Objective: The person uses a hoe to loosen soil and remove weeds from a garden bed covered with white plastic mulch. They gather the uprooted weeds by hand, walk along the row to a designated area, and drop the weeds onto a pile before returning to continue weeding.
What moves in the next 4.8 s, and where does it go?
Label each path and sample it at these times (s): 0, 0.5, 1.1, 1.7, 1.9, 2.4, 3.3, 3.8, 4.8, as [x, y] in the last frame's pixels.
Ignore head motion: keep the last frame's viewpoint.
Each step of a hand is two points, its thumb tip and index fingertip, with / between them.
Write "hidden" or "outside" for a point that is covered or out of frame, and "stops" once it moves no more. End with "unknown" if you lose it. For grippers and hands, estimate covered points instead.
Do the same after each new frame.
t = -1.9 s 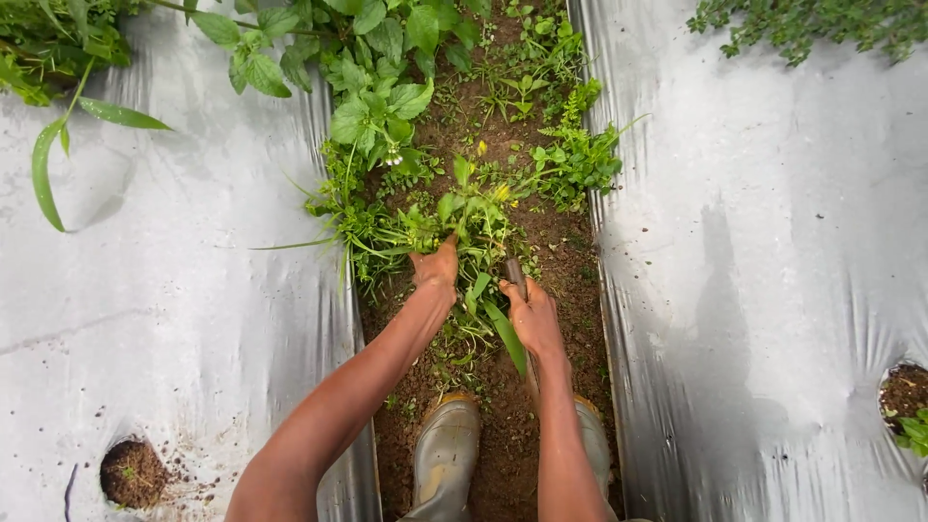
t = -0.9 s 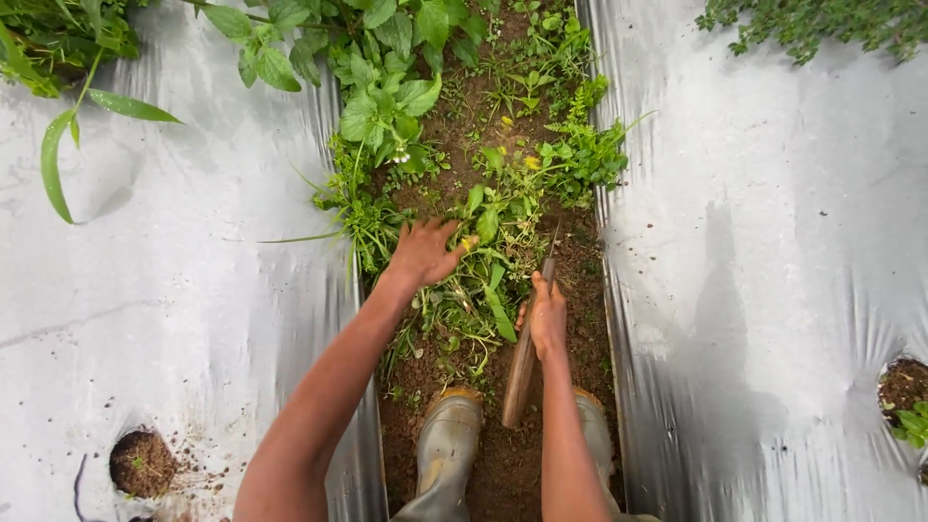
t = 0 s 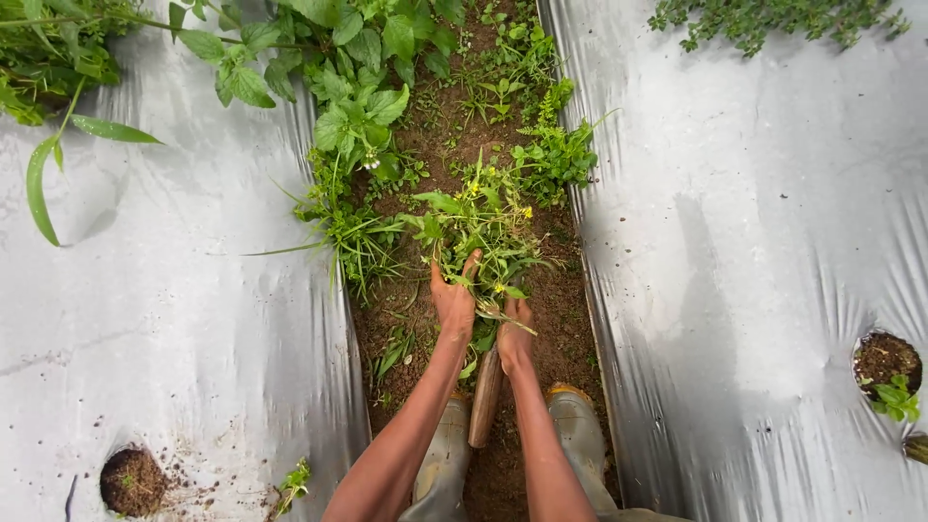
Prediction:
short hand hoe with wooden handle: [502, 331] [515, 294] hidden hidden hidden hidden hidden hidden hidden
bundle of uprooted weeds with yellow flowers: [481, 232] [509, 157] hidden hidden hidden hidden hidden hidden hidden
left hand: [481, 258]/[436, 265] [493, 177]/[452, 167] unknown
right hand: [511, 302]/[511, 288] [539, 227]/[523, 226] unknown

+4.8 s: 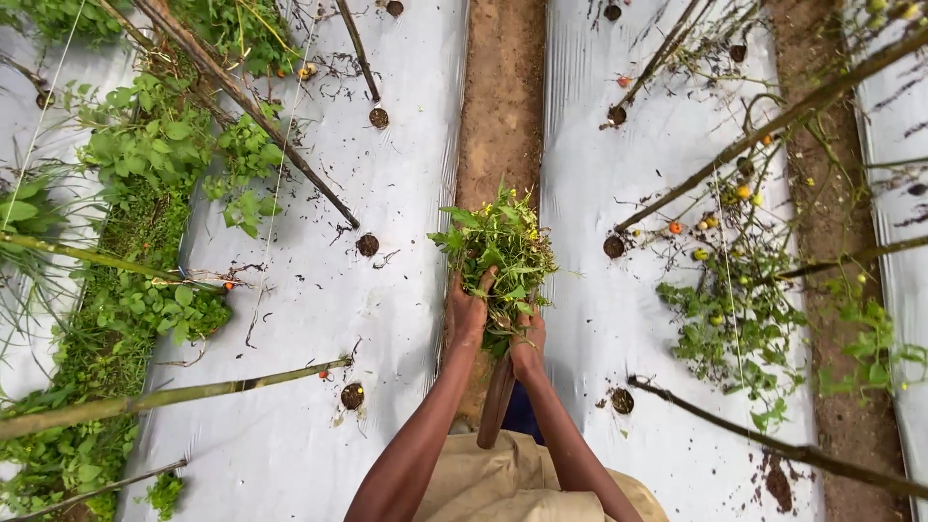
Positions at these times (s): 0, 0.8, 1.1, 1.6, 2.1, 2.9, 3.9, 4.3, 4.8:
short hand hoe with wooden handle: [506, 370] [531, 157] [534, 59] outside outside outside outside outside outside
bundle of uprooted weeds with yellow flowers: [497, 257] [509, 82] [519, 7] outside outside outside outside outside outside
left hand: [502, 272]/[464, 273] [526, 11]/[485, 26] outside outside outside outside outside outside outside
right hand: [524, 305]/[525, 305] [544, 98]/[536, 109] [549, 9]/[545, 17] outside outside outside outside outside outside

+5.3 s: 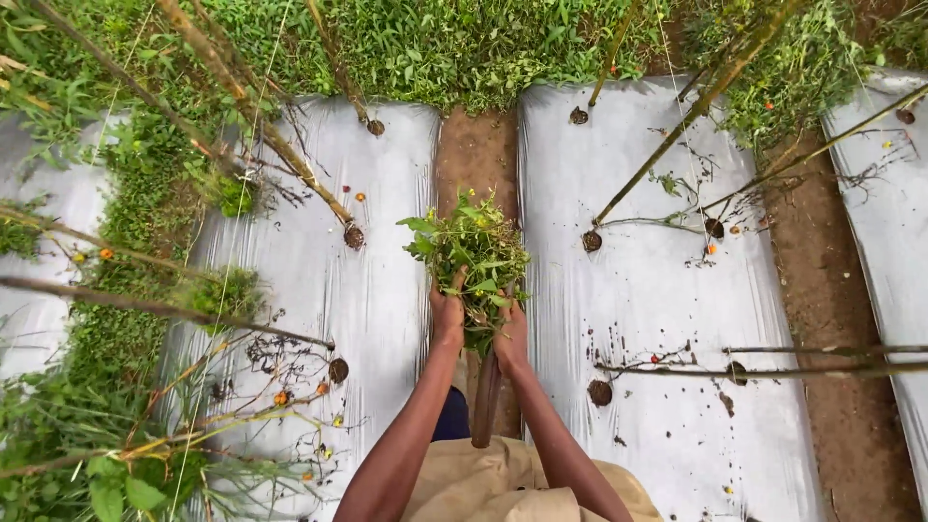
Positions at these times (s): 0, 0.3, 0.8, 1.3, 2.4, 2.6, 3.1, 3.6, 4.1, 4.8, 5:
short hand hoe with wooden handle: [492, 362] [474, 221] [485, 75] [505, 10] outside outside outside outside outside outside outside
bundle of uprooted weeds with yellow flowers: [471, 258] [461, 128] outside outside [501, 20] stops
left hand: [466, 264]/[437, 266] [452, 124]/[429, 148] outside/[451, 21] outside outside outside outside outside outside outside outside
right hand: [504, 298]/[503, 294] [485, 156]/[490, 165] [501, 25]/[501, 40] outside outside outside outside outside outside outside outside

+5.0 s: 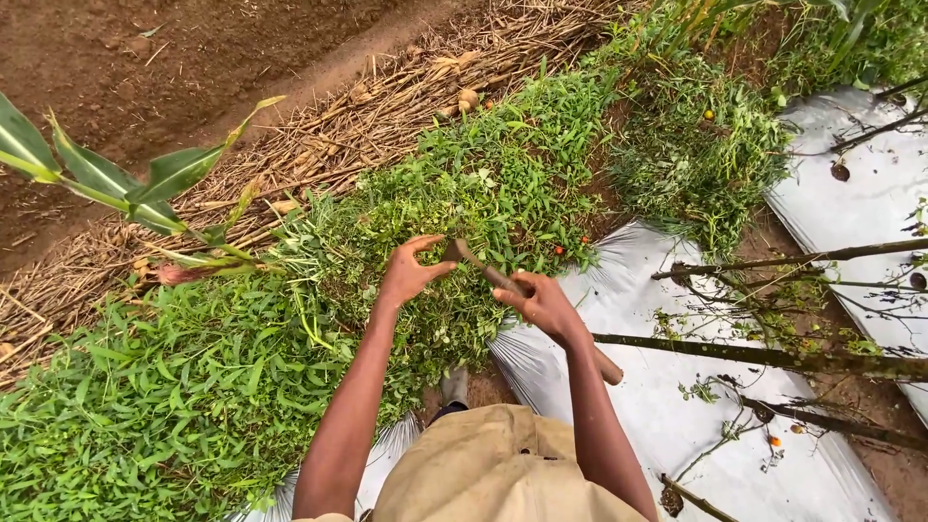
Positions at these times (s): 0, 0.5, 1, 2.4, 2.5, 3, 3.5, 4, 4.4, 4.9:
short hand hoe with wooden handle: [522, 294] [584, 330] [677, 476] outside outside outside outside outside outside outside
left hand: [451, 267]/[438, 241] [438, 327]/[429, 321] [416, 349]/[392, 329] outside outside outside outside outside outside outside
right hand: [495, 297]/[506, 303] [559, 321]/[567, 331] [663, 460]/[657, 471] outside outside outside outside outside outside outside

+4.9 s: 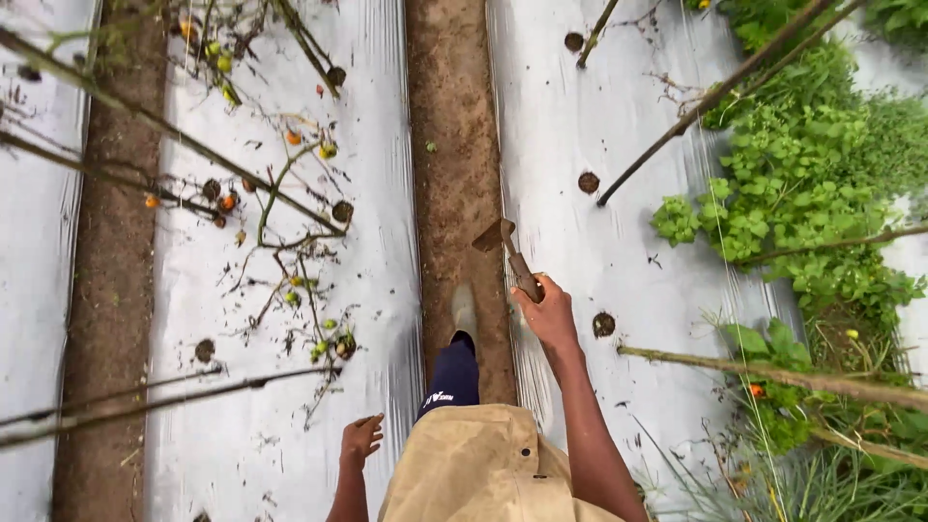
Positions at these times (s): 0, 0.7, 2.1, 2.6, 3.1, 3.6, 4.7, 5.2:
short hand hoe with wooden handle: [531, 287] outside outside outside outside outside outside outside
left hand: [385, 412]/[382, 419] [380, 135]/[374, 137] outside outside outside outside outside outside
right hand: [514, 289]/[522, 292] outside outside outside outside outside outside outside

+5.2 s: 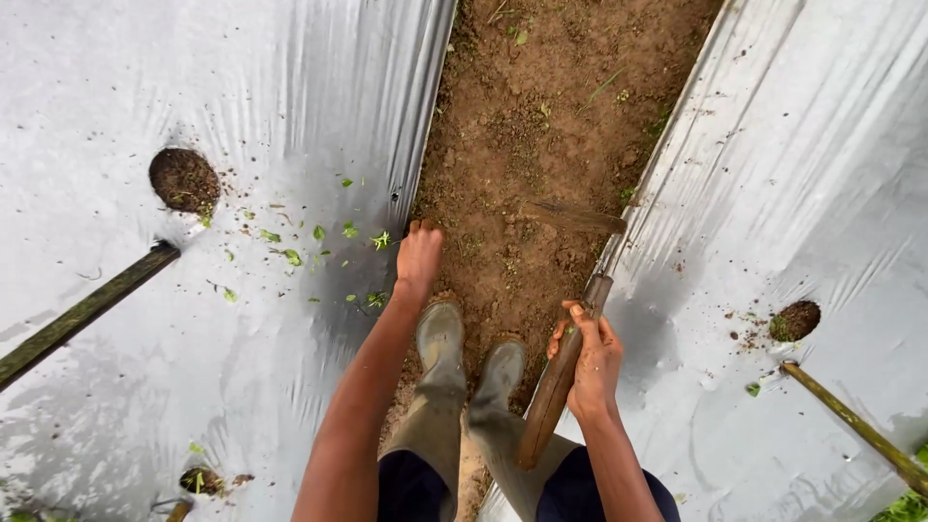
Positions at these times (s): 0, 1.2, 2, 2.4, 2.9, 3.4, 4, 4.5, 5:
short hand hoe with wooden handle: [583, 326] outside outside outside outside outside outside outside outside
left hand: [432, 239]/[431, 239] outside outside outside outside outside outside outside outside
right hand: [574, 309]/[562, 305] outside outside outside outside outside outside outside outside

